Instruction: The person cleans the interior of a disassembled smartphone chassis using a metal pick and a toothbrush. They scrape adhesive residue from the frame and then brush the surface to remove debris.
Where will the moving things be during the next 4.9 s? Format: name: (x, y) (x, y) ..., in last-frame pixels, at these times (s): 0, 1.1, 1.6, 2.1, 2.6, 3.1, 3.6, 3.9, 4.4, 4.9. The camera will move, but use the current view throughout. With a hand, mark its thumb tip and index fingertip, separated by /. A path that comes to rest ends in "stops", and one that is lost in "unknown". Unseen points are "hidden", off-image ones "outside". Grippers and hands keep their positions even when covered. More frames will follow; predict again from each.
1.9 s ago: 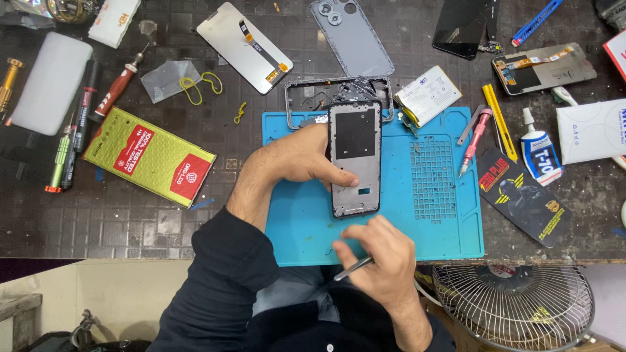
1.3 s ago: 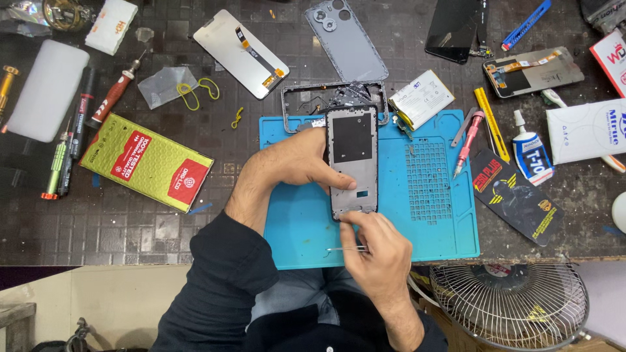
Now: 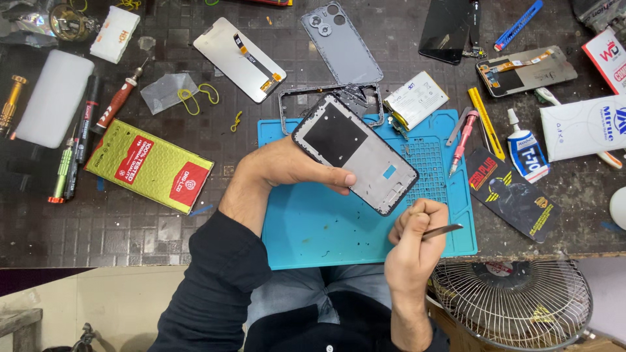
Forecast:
grey phone chassis with black patch: (355, 154) (328, 206) stops
metal tweezers: (435, 233) (444, 207) (445, 221) (438, 220) (431, 236) (423, 237) (422, 239) (422, 240) (420, 232) (431, 220)
left hand: (348, 181)/(359, 156) (337, 195)/(352, 181) (342, 196)/(358, 180) (342, 197)/(359, 176) (343, 194)/(360, 176) (341, 192)/(357, 174) (343, 193)/(360, 176) (342, 193)/(358, 176) (342, 195)/(353, 181) (340, 196)/(356, 182)
right hand: (422, 211)/(410, 211) (428, 208)/(426, 193) (425, 219)/(434, 209) (418, 219)/(428, 209) (409, 226)/(422, 217) (400, 224)/(413, 219) (402, 225)/(412, 219) (400, 225)/(412, 221) (402, 220)/(410, 216) (410, 214)/(416, 213)

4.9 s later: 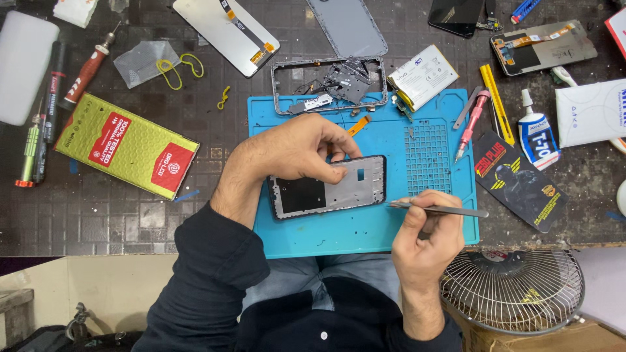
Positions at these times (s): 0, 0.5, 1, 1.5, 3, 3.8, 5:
metal tweezers: (437, 208) (447, 198) (434, 200) (432, 209) (441, 224) (438, 225) (433, 204)
left hand: (339, 178)/(357, 163) (339, 178)/(360, 162) (338, 181)/(362, 163) (338, 181)/(363, 161) (341, 178)/(365, 162) (338, 180)/(363, 161) (335, 192)/(359, 174)
right hand: (414, 201)/(421, 199) (424, 195)/(429, 193) (413, 199)/(417, 196) (407, 204)/(416, 204) (416, 210)/(433, 209) (413, 208)/(427, 209) (412, 192)/(422, 199)

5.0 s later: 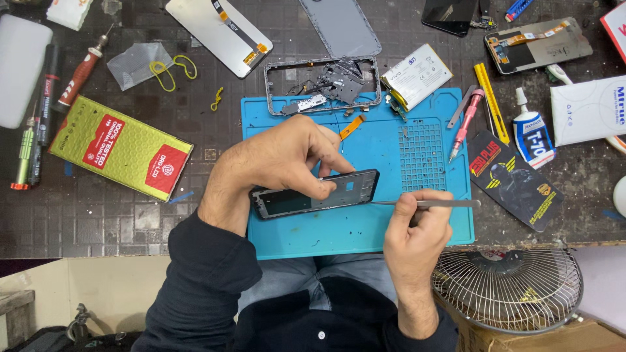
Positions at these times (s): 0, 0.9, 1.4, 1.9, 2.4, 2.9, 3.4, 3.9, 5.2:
metal tweezers: (424, 203) (420, 189) (411, 191) (423, 195) (421, 196) (423, 196) (421, 194) (427, 198) (427, 202)
right hand: (404, 192)/(414, 199) (401, 182)/(404, 190) (394, 186)/(393, 193) (403, 186)/(403, 196) (401, 187)/(400, 197) (405, 188)/(402, 199) (401, 187)/(397, 198) (407, 188)/(404, 197) (411, 190)/(406, 199)

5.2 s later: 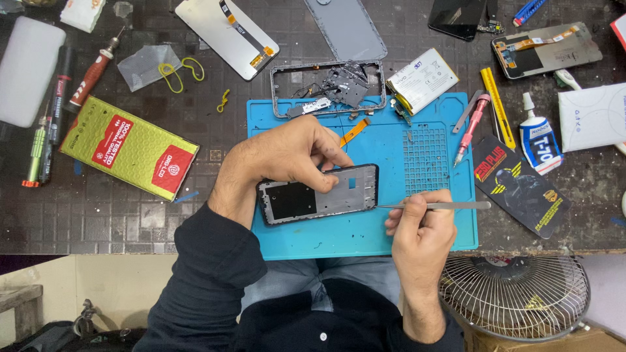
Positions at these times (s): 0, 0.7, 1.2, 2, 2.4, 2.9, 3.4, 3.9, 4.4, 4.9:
grey phone chassis with black patch: (318, 195) (319, 194) (316, 193) (312, 208) stops
metal tweezers: (433, 205) (432, 209) (401, 231) (365, 232) (386, 234) (434, 249) (395, 257) (393, 255) (443, 260) (393, 225)
left hand: (329, 186)/(348, 169) (331, 188)/(351, 173) (328, 176)/(347, 172) (329, 191)/(343, 193) (329, 187)/(347, 187) (330, 197)/(346, 196) (329, 193)/(347, 191) (328, 197)/(346, 195) stops
right hand: (417, 193)/(412, 202) (414, 196)/(413, 204) (387, 216)/(392, 198) (366, 235)/(366, 223) (369, 227)/(367, 215) (414, 254)/(410, 253) (373, 238)/(379, 224) (377, 233)/(380, 231) (426, 248)/(419, 240) (375, 222)/(384, 222)

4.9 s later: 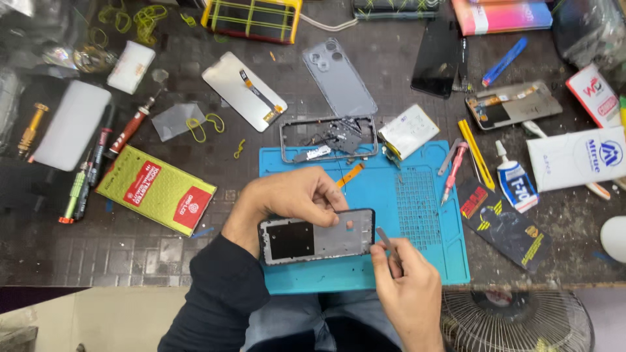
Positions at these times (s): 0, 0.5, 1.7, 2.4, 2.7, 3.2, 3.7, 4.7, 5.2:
grey phone chassis with black patch: (317, 237) (316, 241) (315, 251) (334, 231) stops
metal tweezers: (391, 249) (379, 252) (383, 314) (436, 277) (407, 268) (411, 262) (403, 262) (379, 263) (350, 270)
left hand: (331, 223)/(344, 222) (329, 228)/(344, 227) (332, 230)/(347, 231) (347, 222)/(360, 213) (349, 223)/(362, 211) (348, 226)/(361, 213) (349, 227)/(362, 214) (345, 226)/(359, 212) (344, 226)/(356, 213)
right hand: (375, 247)/(384, 247) (376, 256)/(379, 250) (365, 271)/(373, 272) (447, 273)/(415, 257) (399, 264)/(403, 259) (405, 256)/(412, 255) (395, 257)/(403, 255) (369, 258)/(376, 257) (343, 267)/(352, 268)

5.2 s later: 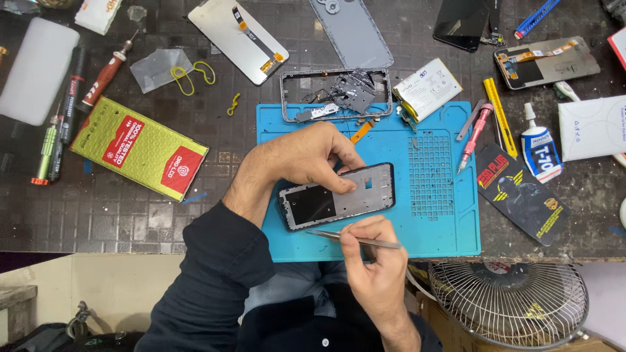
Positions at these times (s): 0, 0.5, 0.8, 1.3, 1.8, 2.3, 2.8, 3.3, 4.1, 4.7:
grey phone chassis with black patch: (336, 197) (337, 198) (338, 198) (338, 190) (358, 177) (368, 183) (369, 188) stops
metal tweezers: (352, 239) (350, 248) (363, 245) (372, 232) (396, 282) (410, 279) (399, 279) (398, 284) (392, 273) (395, 274)
left hand: (348, 193)/(362, 179) (347, 195)/(363, 180) (346, 194)/(363, 181) (352, 189)/(359, 172) (372, 163)/(371, 125) (374, 165)/(372, 124) (373, 166)/(369, 129) (372, 169)/(368, 131) stops
right hand: (345, 235)/(355, 236) (340, 242)/(352, 242) (356, 237)/(365, 237) (369, 224)/(371, 228) (377, 275)/(397, 267) (396, 273)/(415, 276) (387, 266)/(402, 270) (384, 266)/(397, 281) (380, 255)/(391, 269) (383, 252)/(393, 265)

